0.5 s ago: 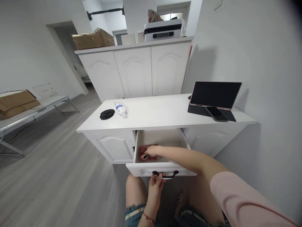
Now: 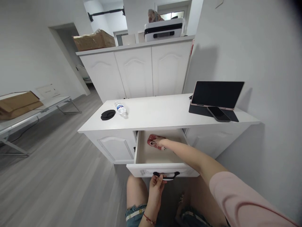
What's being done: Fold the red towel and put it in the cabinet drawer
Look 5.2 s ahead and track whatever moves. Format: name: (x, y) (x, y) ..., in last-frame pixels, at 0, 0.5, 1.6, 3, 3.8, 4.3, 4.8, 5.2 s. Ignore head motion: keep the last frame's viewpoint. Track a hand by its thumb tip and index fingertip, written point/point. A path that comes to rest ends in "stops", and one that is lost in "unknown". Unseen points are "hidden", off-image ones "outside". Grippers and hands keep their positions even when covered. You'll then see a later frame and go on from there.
red towel: (154, 141) hidden (156, 151) (182, 158) (165, 157) (154, 156) (182, 154) (194, 154)
white drawer with black handle: (164, 158) (165, 157) (167, 143) (163, 146) (163, 146) (164, 143) (162, 145) (162, 145)
left hand: (162, 175)/(160, 179) (162, 172)/(160, 175) (160, 159)/(157, 155) (161, 157)/(158, 160) (137, 180)/(134, 181) (156, 168)/(152, 166) (163, 159)/(159, 161) (164, 156)/(160, 158)

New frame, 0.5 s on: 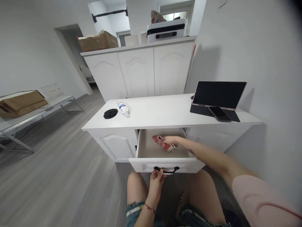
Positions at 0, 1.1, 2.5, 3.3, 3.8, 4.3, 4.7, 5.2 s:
red towel: hidden (157, 148) (182, 156) (166, 155) (155, 153) (182, 152) (195, 153) (204, 165)
white drawer with black handle: (165, 155) (167, 142) (164, 144) (164, 144) (165, 141) (162, 143) (163, 143) (162, 141)
left hand: (162, 169)/(161, 172) (160, 157)/(158, 153) (161, 155)/(159, 158) (138, 176)/(135, 178) (157, 165)/(153, 163) (163, 157)/(159, 159) (164, 154)/(160, 156) (163, 147)/(159, 149)

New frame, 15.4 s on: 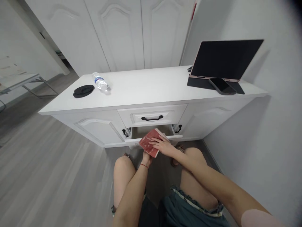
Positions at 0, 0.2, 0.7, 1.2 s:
red towel: (152, 143) (159, 141) (168, 142) (169, 145)
white drawer with black handle: (160, 134) (146, 136) (152, 137) (153, 136)
left hand: (152, 145)/(151, 142) (152, 146)/(151, 145) (150, 145)/(150, 147) (151, 147)/(150, 148)
right hand: (156, 148)/(150, 150) (164, 148)/(156, 148) (171, 150)/(166, 147) (168, 151)/(166, 143)

